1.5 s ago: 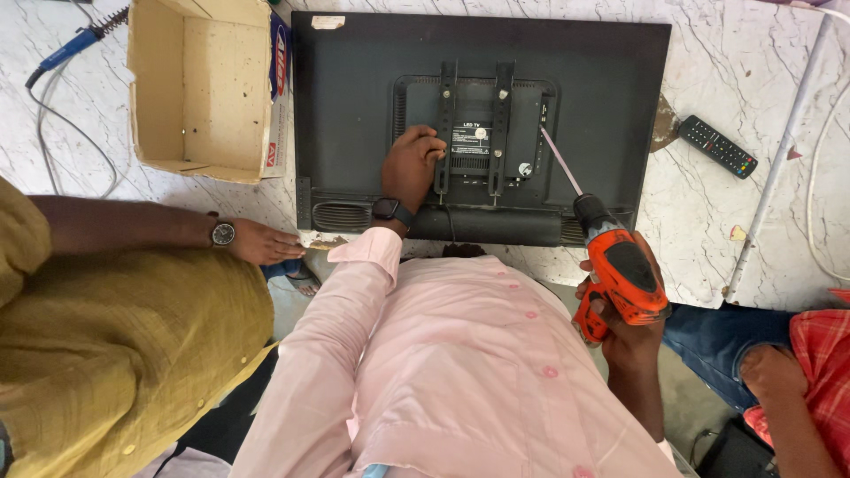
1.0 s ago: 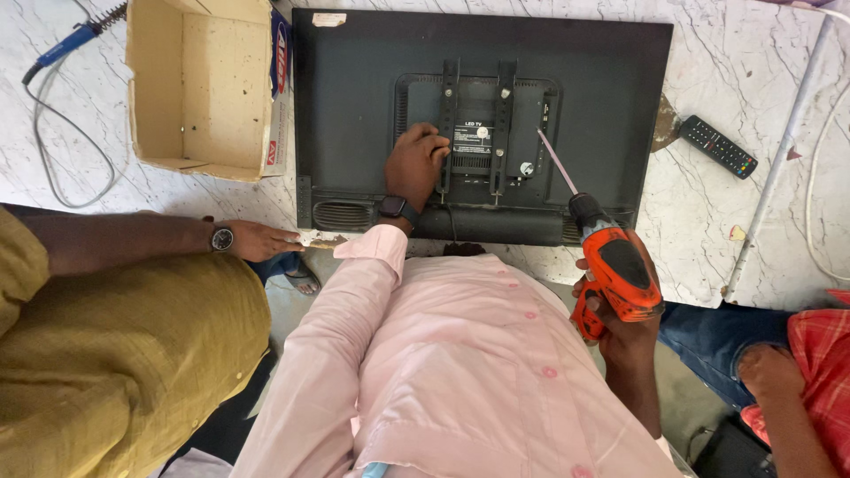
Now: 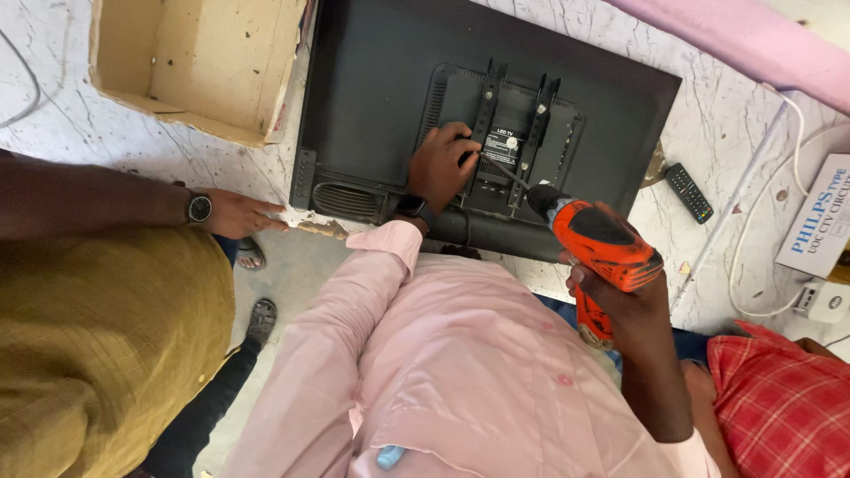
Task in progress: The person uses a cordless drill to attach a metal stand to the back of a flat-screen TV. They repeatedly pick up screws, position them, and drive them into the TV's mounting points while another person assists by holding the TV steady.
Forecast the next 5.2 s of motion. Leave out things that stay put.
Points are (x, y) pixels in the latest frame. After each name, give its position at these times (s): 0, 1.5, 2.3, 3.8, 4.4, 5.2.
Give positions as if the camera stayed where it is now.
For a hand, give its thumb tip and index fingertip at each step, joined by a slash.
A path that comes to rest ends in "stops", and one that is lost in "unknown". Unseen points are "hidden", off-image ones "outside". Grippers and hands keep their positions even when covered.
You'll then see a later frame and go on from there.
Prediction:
orange cordless drill: (600, 244) (591, 189) (592, 185) (584, 187) stops
left hand: (474, 156)/(475, 148) (474, 153)/(478, 148) (473, 153)/(476, 144) (462, 175)/(459, 159) stops
right hand: (580, 273)/(593, 215) (575, 226)/(570, 177) (568, 221)/(564, 187) (566, 218)/(560, 187) (565, 218)/(556, 191) (563, 224)/(557, 194)

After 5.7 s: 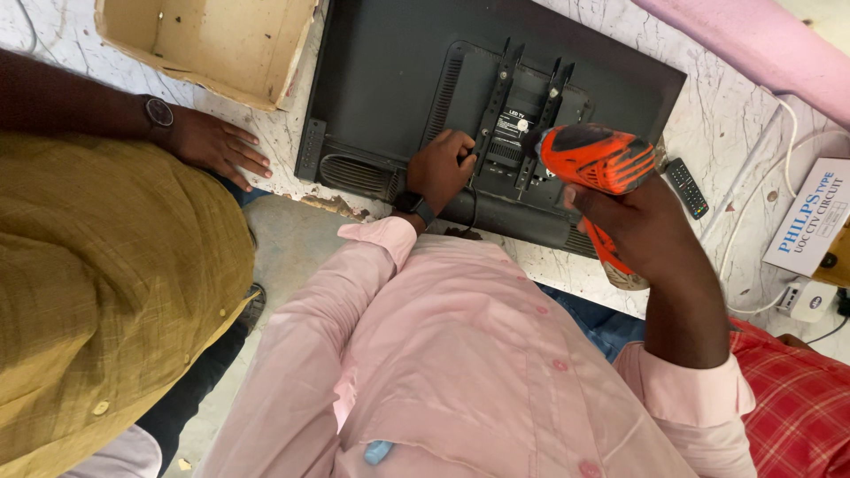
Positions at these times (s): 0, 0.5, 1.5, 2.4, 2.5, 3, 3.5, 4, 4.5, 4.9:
orange cordless drill: (595, 162) (608, 160) (582, 170) (564, 187) (570, 186) (577, 174) (708, 285) (651, 296) (653, 245) (651, 239)
thin black power cord: (474, 211) (474, 211) (474, 211) (474, 211) (474, 211) (474, 211) (474, 211) (474, 211) (469, 199) (464, 189)
left hand: (473, 158)/(469, 145) (474, 160)/(470, 150) (478, 157)/(468, 160) (475, 160)/(468, 163) (474, 160)/(468, 163) (474, 159)/(467, 162) (484, 170)/(461, 162) (435, 138)/(427, 148) (453, 186)/(447, 185) (450, 186)/(442, 177)
right hand: (575, 198)/(571, 166) (587, 191)/(579, 168) (556, 202)/(556, 181) (542, 219)/(558, 160) (546, 218)/(559, 161) (557, 210)/(571, 148) (660, 295)/(705, 263) (623, 312)/(676, 281) (630, 257)/(667, 227) (632, 249)/(669, 222)

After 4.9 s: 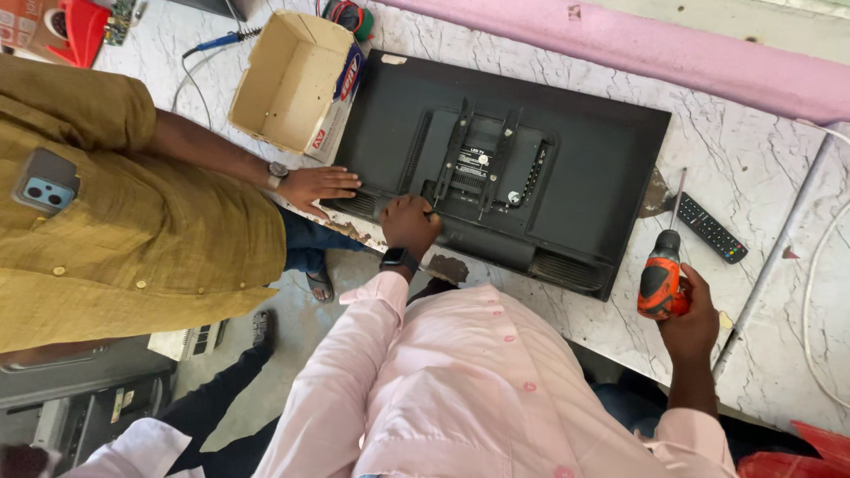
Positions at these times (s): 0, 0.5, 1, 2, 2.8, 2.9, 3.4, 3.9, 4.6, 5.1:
black remote control: (709, 228) (709, 228) (709, 228) (709, 228) (709, 228) (709, 228) (709, 228) (709, 228) (751, 210) (725, 239)
thin black power cord: (430, 212) (434, 244) (420, 234) (412, 210) (424, 212) (424, 211) (392, 214) (381, 246) (386, 245) (388, 244)
left hand: (432, 217)/(426, 211) (444, 256)/(437, 257) (413, 241)/(415, 253) (394, 185)/(393, 195) (417, 187)/(421, 201) (416, 186)/(414, 202) (376, 218)/(378, 226) (402, 296)/(401, 295) (435, 309)/(435, 312) (455, 301)/(454, 304)
right hand: (649, 298)/(685, 264) (669, 290)/(679, 253) (644, 265)/(667, 239) (436, 234)/(427, 205) (432, 244)/(433, 210) (432, 244)/(433, 210) (485, 251)/(487, 229) (715, 271)/(753, 238) (743, 240)/(761, 216) (709, 281)/(720, 247)

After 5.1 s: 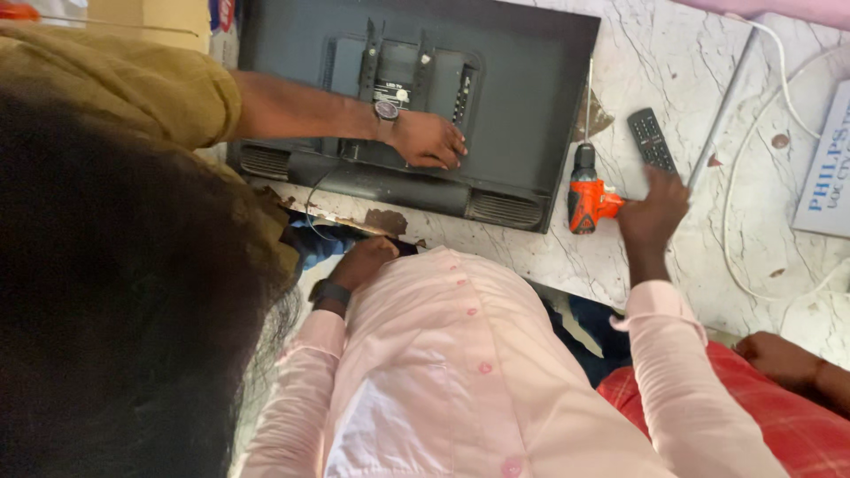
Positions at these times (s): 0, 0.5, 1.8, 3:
thin black power cord: (309, 200) (308, 202) (312, 204) (324, 223)
left hand: (395, 250)/(395, 253) (403, 244)/(402, 247) (402, 241)/(404, 245) (274, 338)/(292, 333)
right hand: (639, 195)/(649, 158) (605, 215)/(609, 182) (616, 236)/(619, 200) (491, 251)/(491, 222)

